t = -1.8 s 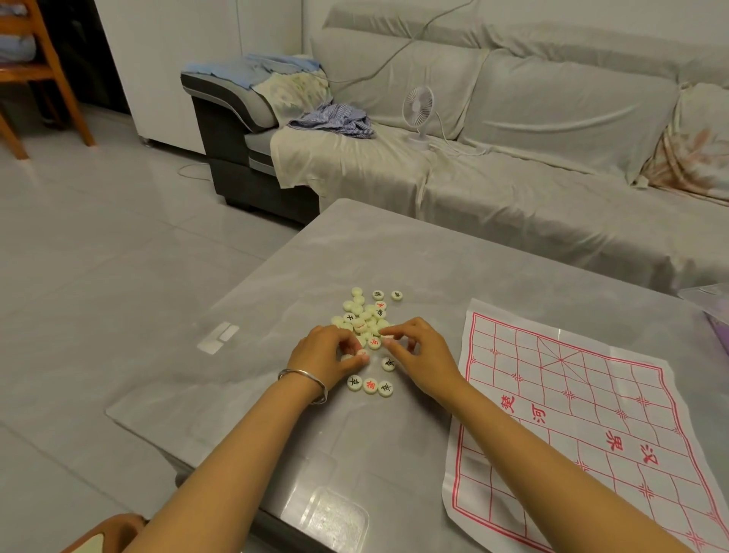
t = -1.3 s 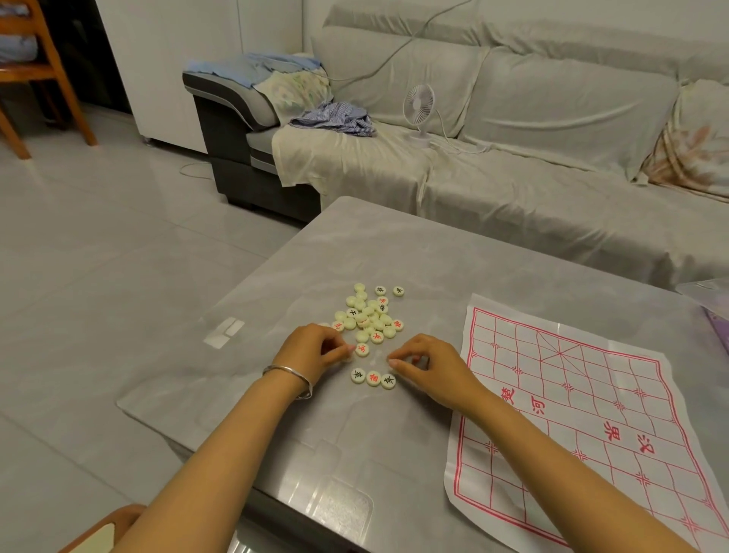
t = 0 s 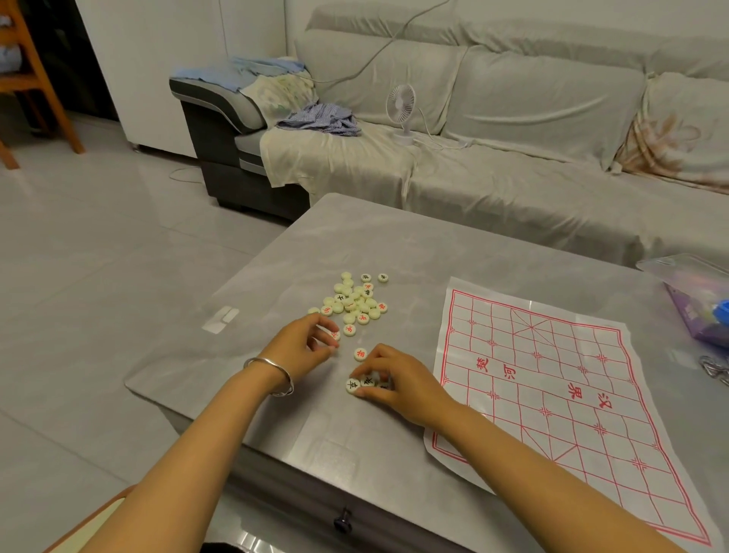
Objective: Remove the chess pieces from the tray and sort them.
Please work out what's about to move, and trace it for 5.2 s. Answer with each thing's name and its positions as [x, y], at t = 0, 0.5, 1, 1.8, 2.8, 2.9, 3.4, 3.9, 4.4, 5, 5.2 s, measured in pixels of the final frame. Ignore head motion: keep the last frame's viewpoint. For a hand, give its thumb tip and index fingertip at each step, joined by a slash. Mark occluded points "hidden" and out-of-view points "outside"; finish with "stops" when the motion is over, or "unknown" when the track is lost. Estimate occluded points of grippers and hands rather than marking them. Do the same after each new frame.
round chess piece, red character: [350, 330] [350, 330] [353, 334] [359, 341] [372, 355] stops
round chess piece, red character: [327, 309] [327, 309] [327, 309] [327, 309] [337, 318] [343, 324] [345, 337] [348, 350] stops
round chess piece, black character: [353, 385] [383, 358] [388, 326] [396, 283] stops
round chess piece, black character: [370, 380] [397, 359] [401, 328] [406, 287] stops
round chess piece, black character: [385, 383] hidden hidden [413, 300] [413, 300] [413, 300] [413, 300] [413, 300] [413, 300] hidden hidden
left hand: [333, 346]/[339, 331] [341, 324]/[347, 317] [367, 361]/[361, 318] [357, 330]/[360, 316] [337, 311]/[339, 305] [341, 314]/[344, 309] [353, 320]/[354, 324] [335, 321]/[348, 303] [326, 316]/[319, 310] [354, 313]/[349, 311] [341, 303]/[337, 296]
right hand: [350, 387]/[347, 372] [385, 358]/[383, 337] [392, 371]/[393, 329] [389, 324]/[381, 305] [382, 331]/[361, 315] [376, 322]/[369, 304] [379, 307]/[385, 302] [388, 341]/[369, 322] [368, 315]/[365, 305] [367, 304]/[367, 304] [380, 312]/[378, 303]

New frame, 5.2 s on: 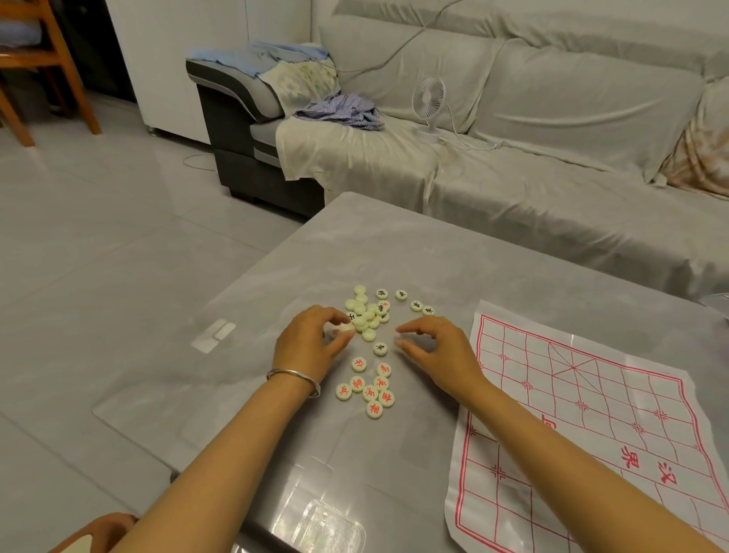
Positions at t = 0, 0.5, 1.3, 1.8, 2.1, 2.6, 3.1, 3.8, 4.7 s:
left hand: [353, 326]/[348, 317] [343, 331]/[339, 321] [361, 349]/[370, 355] [365, 325]/[373, 300] [357, 321]/[366, 302] [349, 329]/[357, 306] [338, 328]/[340, 314] [367, 315]/[357, 304] [347, 308]/[350, 305]
right hand: [397, 339]/[395, 328] [405, 326]/[404, 322] [407, 336]/[407, 307] [386, 321]/[378, 300] [391, 321]/[390, 312] [382, 333]/[378, 310] [388, 335]/[388, 300] [360, 328]/[360, 312] [394, 298]/[384, 287]

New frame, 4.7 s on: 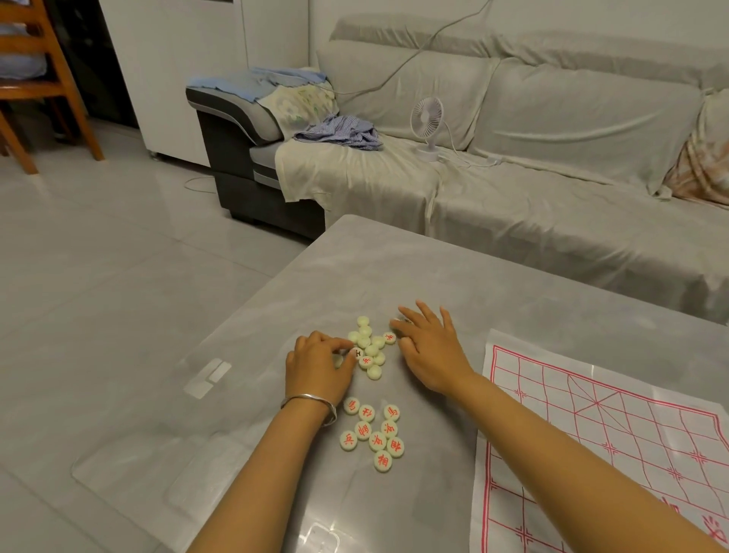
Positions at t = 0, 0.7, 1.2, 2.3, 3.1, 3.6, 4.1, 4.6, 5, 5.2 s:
left hand: [350, 343]/[353, 338] [337, 352]/[341, 339] [368, 368]/[363, 344] [319, 373]/[330, 363] [356, 382]/[358, 371] [344, 352]/[346, 358] [333, 353]/[344, 348] [357, 371]/[368, 356] [377, 356]/[400, 365] [372, 363]/[401, 389]
right hand: [400, 331]/[388, 317] [417, 297]/[421, 296] [390, 341]/[382, 324] [356, 416]/[346, 379] [366, 384]/[361, 373] [367, 362]/[366, 359] [363, 360]/[364, 358] [375, 360]/[377, 344] [422, 359]/[422, 345] [416, 364]/[416, 351]

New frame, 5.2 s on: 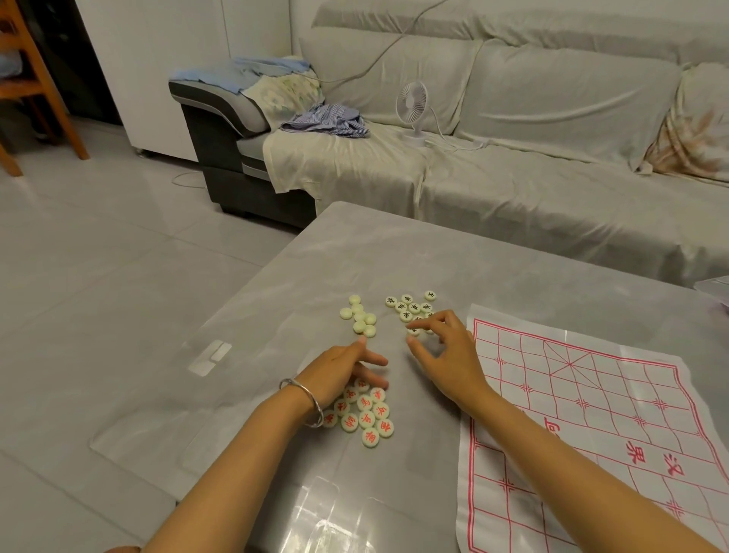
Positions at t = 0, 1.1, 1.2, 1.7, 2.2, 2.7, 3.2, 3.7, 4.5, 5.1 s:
left hand: [364, 335]/[392, 358] [366, 358]/[361, 346] [364, 356]/[356, 355] [342, 314]/[340, 303] [347, 318]/[349, 304] [352, 320]/[335, 327] [353, 353]/[348, 334] [351, 359]/[348, 330] [341, 319]/[343, 305] [307, 311]/[317, 293]
right hand: [406, 335]/[405, 324] [367, 353]/[367, 342] [364, 354]/[364, 345] [367, 325]/[373, 320] [370, 339]/[364, 330] [363, 312]/[368, 318] [359, 352]/[363, 332] [369, 362]/[363, 335] [398, 342]/[392, 309] [339, 320]/[328, 309]

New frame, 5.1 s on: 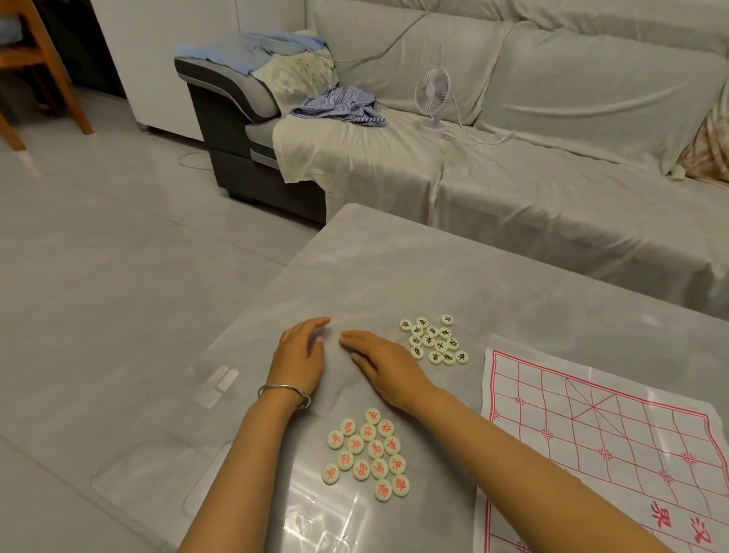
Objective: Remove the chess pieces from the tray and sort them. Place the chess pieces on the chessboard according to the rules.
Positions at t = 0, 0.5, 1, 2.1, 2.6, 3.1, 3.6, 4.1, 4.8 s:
round chess piece, red character: [383, 490] [383, 490] [383, 490] [383, 490] [383, 490] [384, 497] [366, 476] hidden hidden
left hand: [318, 336]/[328, 316] [381, 376]/[381, 356] [375, 369]/[367, 373] [371, 366]/[375, 364] [352, 413]/[347, 379] [401, 532]/[352, 408] [368, 461]/[347, 402] [387, 442]/[380, 408] [384, 460]/[386, 415]
right hand: [351, 349]/[340, 334] [384, 370]/[381, 350] [388, 373]/[385, 371] [413, 378]/[407, 333] [394, 433]/[389, 396] [436, 450]/[424, 413] [375, 486]/[387, 409] [388, 474]/[389, 425] [409, 441]/[404, 423]

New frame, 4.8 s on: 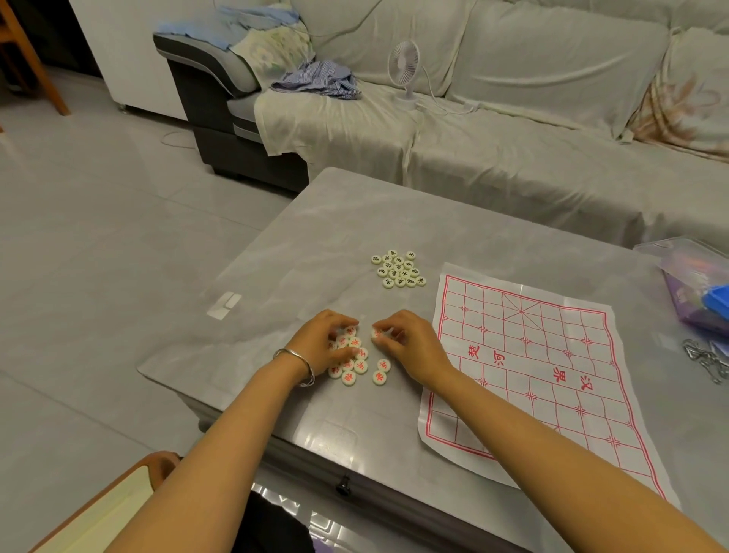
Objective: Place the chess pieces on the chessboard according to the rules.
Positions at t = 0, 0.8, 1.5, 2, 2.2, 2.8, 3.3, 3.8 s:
left hand: [357, 347]/[359, 317] [356, 341]/[354, 325] [367, 344]/[365, 322] [376, 338]/[374, 326] [393, 322]/[391, 312] [471, 313]/[460, 293] [355, 360]/[356, 333] [362, 344]/[360, 334]
right hand: [376, 333]/[373, 323] [372, 337]/[379, 310] [381, 343]/[379, 325] [387, 335]/[387, 324] [436, 319]/[437, 307] [496, 314]/[498, 301] [366, 383]/[362, 356] [393, 348]/[387, 326]

